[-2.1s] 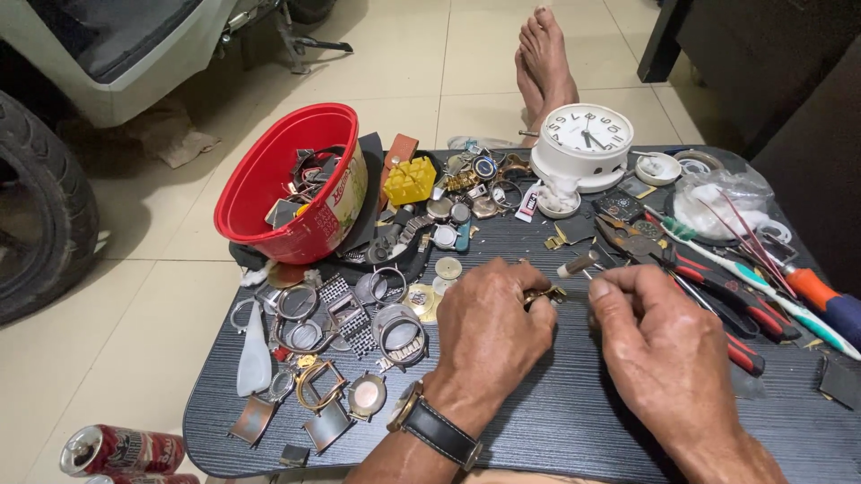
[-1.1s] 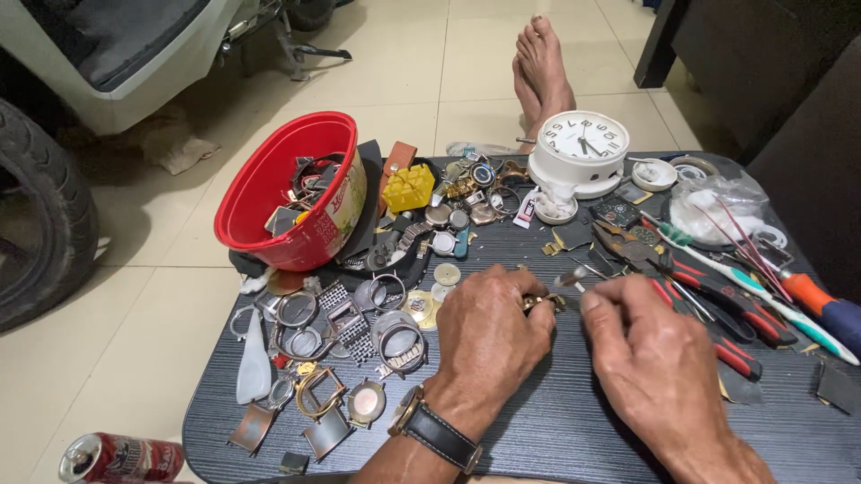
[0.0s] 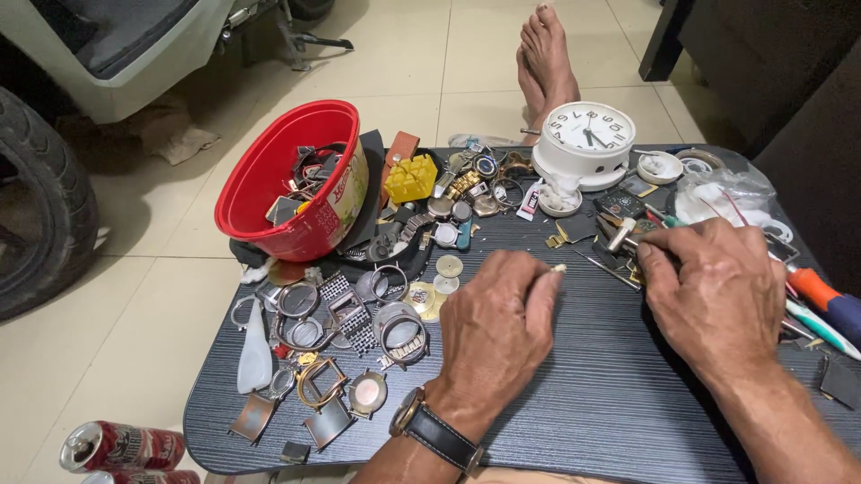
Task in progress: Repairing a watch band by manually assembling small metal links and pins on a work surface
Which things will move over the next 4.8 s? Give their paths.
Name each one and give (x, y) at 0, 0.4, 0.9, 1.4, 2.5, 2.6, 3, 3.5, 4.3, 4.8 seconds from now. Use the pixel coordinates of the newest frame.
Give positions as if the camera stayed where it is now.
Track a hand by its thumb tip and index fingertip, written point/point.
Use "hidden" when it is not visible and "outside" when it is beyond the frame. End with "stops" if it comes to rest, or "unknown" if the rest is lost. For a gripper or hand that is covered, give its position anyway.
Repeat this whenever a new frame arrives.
gold watch with metal link band: (554, 270) (545, 286) (538, 291) (504, 284) (493, 282) (493, 283) (497, 281) (498, 282) (494, 281) (500, 284)
small gold band link: (554, 241) (554, 241) (554, 241) (555, 243) (543, 253) (540, 256) (527, 265) stops
left hand: (551, 276)/(540, 289) (562, 291)/(560, 285) (553, 295)/(550, 290) (493, 255)/(503, 267) (485, 255)/(493, 266) (486, 256)/(495, 265) (488, 256)/(497, 266) (488, 255)/(499, 264) (482, 253)/(493, 258) (491, 255)/(502, 264)
right hand: (646, 248)/(653, 247) (585, 270)/(558, 282) (571, 280)/(571, 261) (570, 265)/(565, 241) (551, 258)/(554, 243) (548, 260)/(554, 242) (541, 275)/(541, 257) (527, 293)/(529, 264) (537, 290)/(539, 284) (535, 299)/(542, 299)

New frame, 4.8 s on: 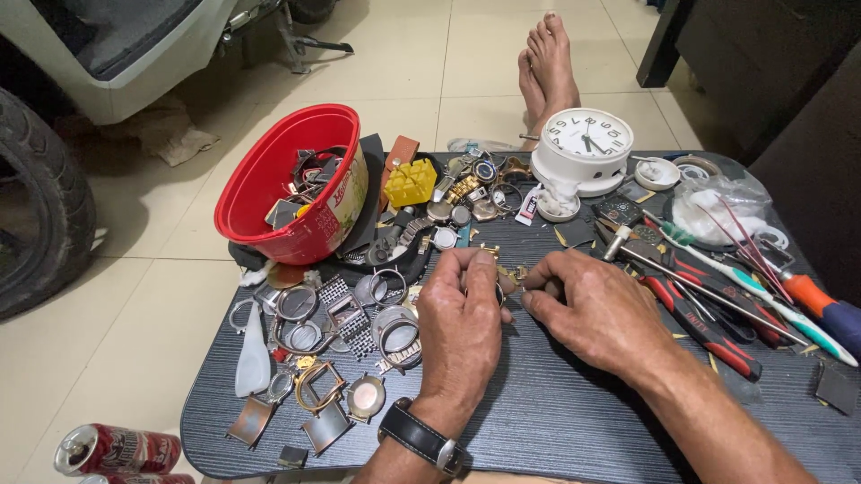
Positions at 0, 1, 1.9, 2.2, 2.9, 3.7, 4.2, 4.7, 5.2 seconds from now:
gold watch with metal link band: (498, 288) (507, 286) (536, 277) (539, 277) (548, 279) (546, 277) (545, 277) (543, 277) (546, 293)
small gold band link: (521, 273) (517, 274) (566, 262) (572, 261) (558, 274) (553, 270) (550, 272) stops
left hand: (489, 258)/(499, 267) (498, 260)/(506, 270) (526, 276)/(531, 282) (529, 280)/(538, 283) (540, 289)/(541, 292) (541, 291)/(545, 298) stops
right hand: (533, 302)/(539, 302) (534, 303)/(529, 278) (561, 277)/(570, 253) (585, 265)/(589, 228) (575, 279)/(555, 263) (565, 282)/(551, 247) (565, 281)/(551, 266) (564, 285)/(548, 268) (563, 296)/(540, 279)

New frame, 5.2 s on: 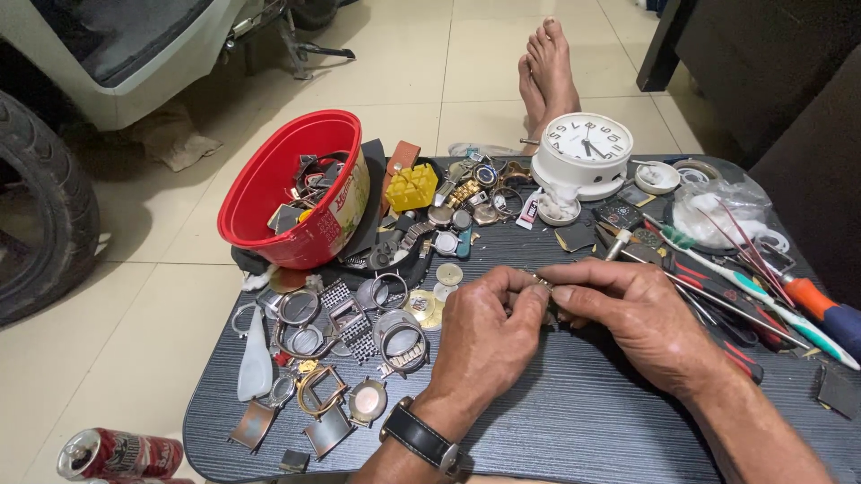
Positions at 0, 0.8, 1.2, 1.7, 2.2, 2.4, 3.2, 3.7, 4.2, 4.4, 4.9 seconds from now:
gold watch with metal link band: (546, 296) (474, 253) (473, 254) (481, 288) (479, 292) (482, 291) (533, 285) stops
short gold band link section: hidden (518, 276) (518, 276) (518, 276) (520, 278) (521, 278) (550, 273) stops
left hand: (537, 294)/(541, 305) (474, 261)/(481, 264) (474, 260)/(480, 265) (468, 258)/(477, 264) (464, 254)/(478, 262) (467, 254)/(482, 263) (524, 272)/(534, 278) (523, 274)/(537, 278) (527, 279)/(539, 285) stops
right hand: (563, 299)/(541, 282) (563, 295)/(563, 275) (553, 294)/(541, 274) (514, 306)/(511, 295) (517, 306)/(525, 316) (533, 309)/(531, 308) (554, 282)/(545, 253) (552, 286)/(553, 254) (551, 287)/(570, 255) stops

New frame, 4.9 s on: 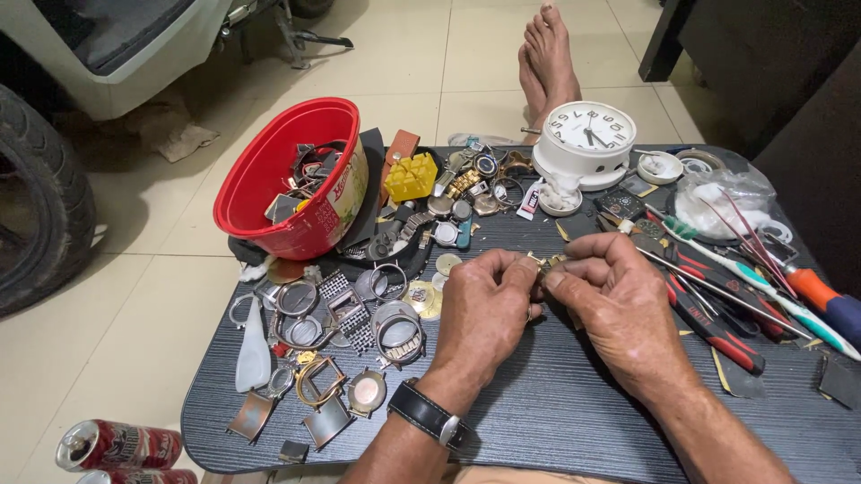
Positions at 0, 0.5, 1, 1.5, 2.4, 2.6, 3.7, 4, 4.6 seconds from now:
gold watch with metal link band: (540, 276) (533, 268) (538, 265) (536, 271) (532, 274) (532, 275) (511, 313) (507, 311) (534, 283)
left hand: (525, 267)/(538, 277) (529, 261)/(537, 273) (534, 263)/(542, 277) (531, 260)/(540, 269) (528, 258)/(535, 266) (528, 259)/(536, 269) (536, 272)/(544, 287) (540, 277)/(546, 292) (532, 290)/(535, 289)
right hand: (550, 279)/(568, 249) (566, 270)/(550, 256) (555, 275)/(537, 257) (561, 267)/(556, 250) (551, 278)/(544, 276) (550, 278)/(543, 278) (548, 288)/(542, 264) (554, 292)/(540, 262) (549, 282)/(539, 279)

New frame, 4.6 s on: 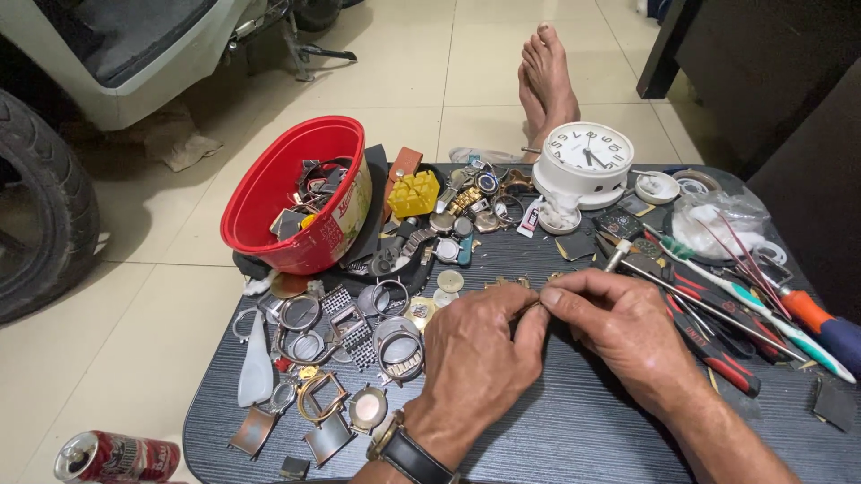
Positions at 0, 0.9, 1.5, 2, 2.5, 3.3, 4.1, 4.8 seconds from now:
gold watch with metal link band: (535, 304) (538, 304) (536, 308) (537, 309) (528, 289) (512, 309) (542, 313) (539, 347)
small metal watchmaker's hammer: (618, 257) (618, 257) (570, 284) (558, 293) (597, 262) (618, 261) (612, 266) (612, 266)
left hand: (534, 312)/(537, 311) (539, 310)/(535, 307) (541, 316)/(535, 313) (535, 316)/(533, 321) (528, 293)/(525, 300) (536, 298)/(541, 293) (558, 315)/(554, 269) (539, 297)/(546, 299)
right hand: (551, 303)/(540, 299) (646, 273)/(662, 284) (602, 312)/(600, 318) (592, 316)/(601, 318) (624, 293)/(642, 283) (644, 288)/(652, 285) (583, 289)/(562, 283) (561, 302)/(551, 303)

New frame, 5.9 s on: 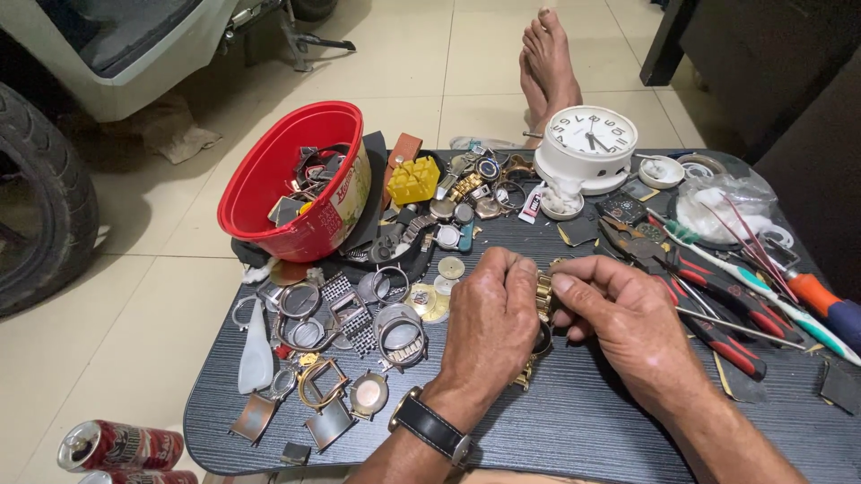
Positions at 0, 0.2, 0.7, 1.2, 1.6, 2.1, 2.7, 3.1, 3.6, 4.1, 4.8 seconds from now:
gold watch with metal link band: (540, 333) (541, 331) (542, 334) (542, 309) (547, 304) (550, 302) (546, 309) (543, 306) (558, 297) (517, 242) (525, 264)
left hand: (525, 267)/(529, 289) (524, 266)/(537, 287) (531, 275)/(538, 289) (530, 273)/(530, 283) (531, 278)/(539, 292) (539, 277)/(541, 294) (536, 273)/(538, 289) (532, 272)/(535, 285) (532, 286)/(545, 263) (506, 236)/(477, 212) (478, 253)/(495, 253)
right hand: (560, 287)/(548, 282) (563, 283)/(550, 279) (556, 294)/(549, 280) (554, 298)/(546, 284) (563, 290)/(552, 299) (564, 284)/(556, 293) (557, 302)/(552, 291) (556, 300)/(549, 283) (595, 264)/(591, 251) (564, 280)/(529, 260) (582, 261)/(569, 262)

